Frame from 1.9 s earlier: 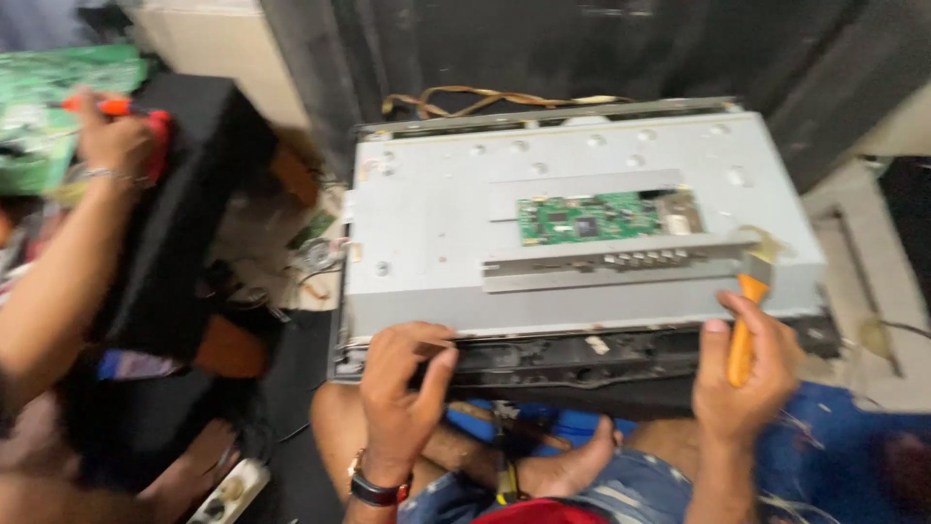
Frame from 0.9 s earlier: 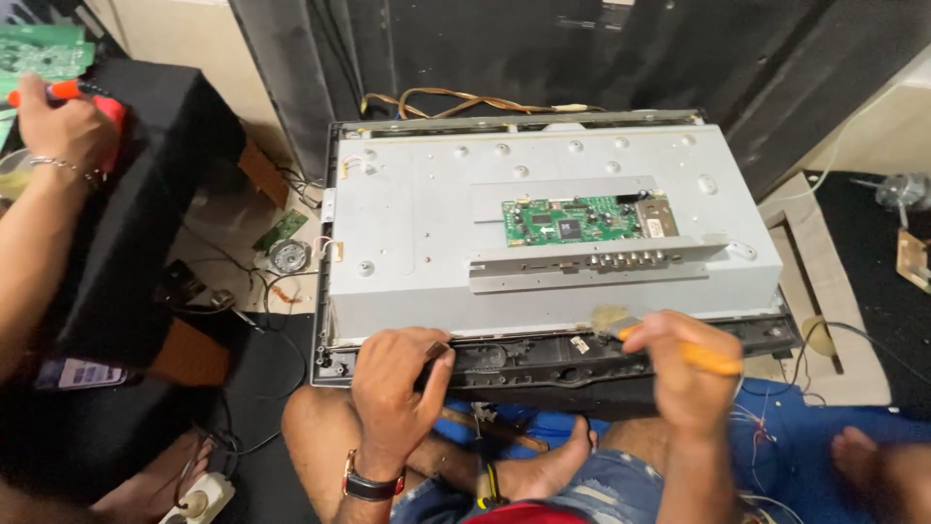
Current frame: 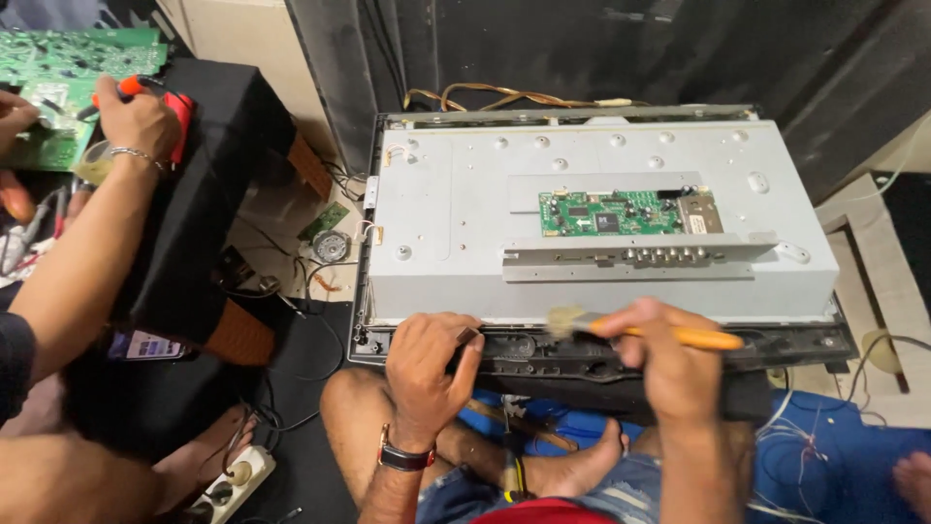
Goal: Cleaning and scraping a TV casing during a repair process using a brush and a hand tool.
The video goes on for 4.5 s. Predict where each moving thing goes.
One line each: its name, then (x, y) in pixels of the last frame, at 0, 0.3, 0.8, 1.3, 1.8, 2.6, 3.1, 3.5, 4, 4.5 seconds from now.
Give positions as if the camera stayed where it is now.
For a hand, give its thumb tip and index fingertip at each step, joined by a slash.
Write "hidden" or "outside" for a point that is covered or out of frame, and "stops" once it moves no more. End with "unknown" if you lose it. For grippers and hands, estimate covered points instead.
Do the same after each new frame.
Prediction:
orange-handled paintbrush: (644, 329) (724, 344) (598, 365) (697, 342) (680, 356) (680, 358) stops
flat dark metal scraper blade: (465, 336) (472, 333) (468, 336) (470, 338) (463, 335) (467, 335) (461, 330) (492, 326) (514, 318) hidden
left hand: (476, 337)/(478, 332) (481, 336)/(481, 332) (476, 339)/(476, 335) (477, 341)/(479, 336) (475, 339)/(477, 334) (479, 336)/(482, 337) (481, 342)/(479, 341) (506, 343)/(489, 350) (534, 326)/(534, 314) (592, 321)/(585, 315)
right hand: (644, 307)/(610, 328) (714, 319)/(693, 329) (578, 368)/(561, 373) (694, 328)/(680, 320) (675, 339)/(667, 331) (673, 345)/(663, 337) stops

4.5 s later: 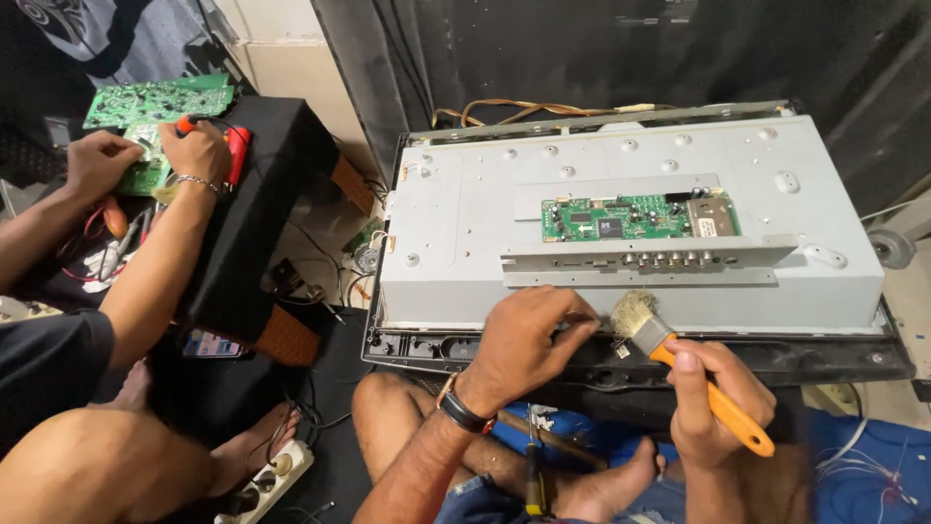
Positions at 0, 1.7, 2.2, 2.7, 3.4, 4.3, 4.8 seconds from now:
orange-handled paintbrush: (689, 373) hidden hidden (720, 359) (718, 368) (487, 445) (488, 458)
flat dark metal scraper blade: hidden hidden (345, 344) (334, 337) hidden (434, 394) (492, 408)
left hand: (591, 326)/(582, 320) (358, 322)/(357, 317) (361, 325)/(367, 322) (356, 317)/(356, 305) (383, 343)/(382, 324) (448, 397)/(467, 383) (481, 411)/(492, 396)

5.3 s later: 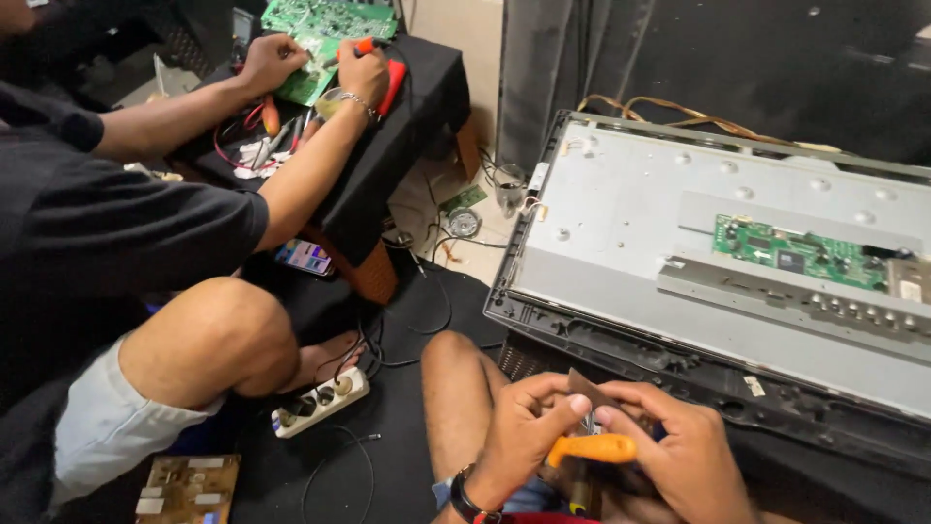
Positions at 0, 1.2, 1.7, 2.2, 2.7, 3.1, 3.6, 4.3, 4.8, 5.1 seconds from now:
orange-handled paintbrush: (585, 451) (472, 390) stops
flat dark metal scraper blade: (594, 393) (601, 301) (602, 301) (595, 306) (567, 267) (556, 261) stops
left hand: (578, 405)/(588, 397) (464, 372)/(474, 377) stops
right hand: (608, 424)/(605, 397) (596, 296)/(595, 311) (598, 304)/(603, 285) (597, 314)/(596, 300) (573, 273)/(573, 255) (562, 271)/(564, 253) (562, 273)/(565, 258) (561, 267)/(564, 250) (558, 274)/(558, 259) (560, 269)/(559, 255)

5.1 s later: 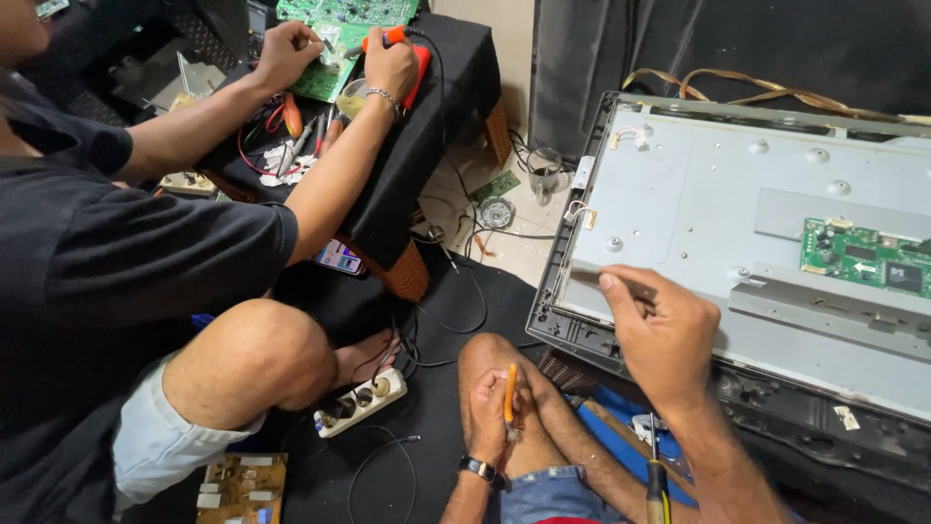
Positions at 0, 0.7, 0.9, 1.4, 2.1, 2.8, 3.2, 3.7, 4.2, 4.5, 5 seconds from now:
right hand: (611, 280)/(610, 265) (611, 274)/(609, 259) (609, 282)/(609, 269) (617, 266)/(614, 254) (607, 279)/(606, 268) (603, 281)/(599, 271) (599, 286)/(595, 279) (607, 269)/(604, 257) (605, 278)/(604, 269) stops

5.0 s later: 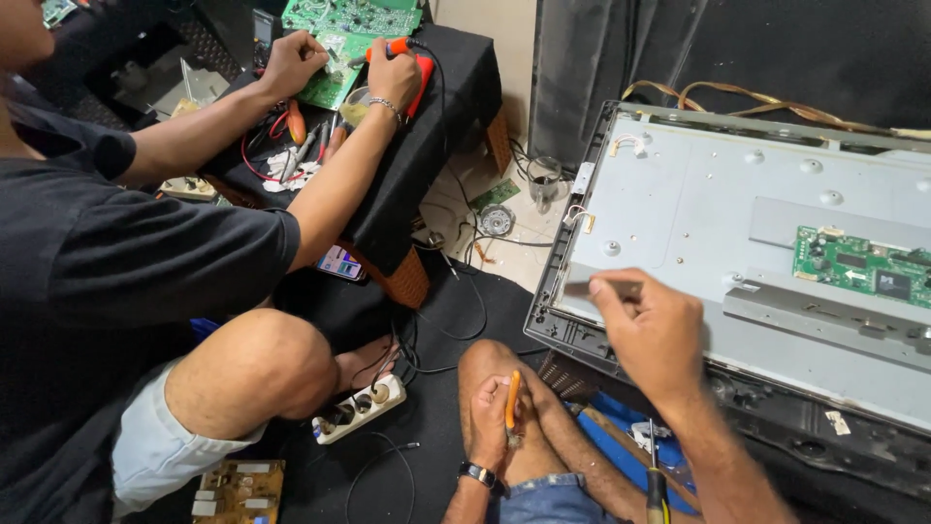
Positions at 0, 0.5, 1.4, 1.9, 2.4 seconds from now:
flat dark metal scraper blade: (601, 290) (619, 264) (604, 278) (599, 289) (611, 269)
right hand: (605, 285)/(602, 277) (618, 263)/(614, 255) (605, 273)/(604, 267) (602, 281)/(600, 276) (611, 267)/(610, 256)

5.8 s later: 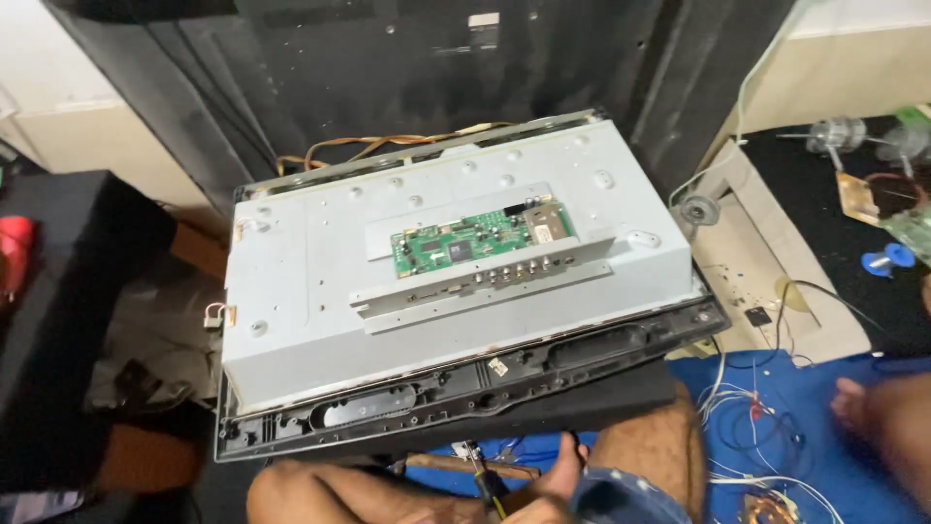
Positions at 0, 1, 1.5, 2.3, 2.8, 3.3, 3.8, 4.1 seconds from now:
orange-handled paintbrush: hidden (488, 382) (609, 335) (438, 382) (452, 366) (527, 248) (418, 147) (352, 115)
flat dark metal scraper blade: hidden (280, 361) (290, 366) (299, 358) (301, 357) (310, 356) (300, 351) (294, 349)
left hand: (547, 453)/(560, 478) (323, 360)/(323, 350) (326, 364)/(325, 352) (327, 363)/(331, 352) (327, 362)/(332, 354) (334, 364)/(338, 357) (325, 357)/(328, 356) (320, 355)/(324, 353)

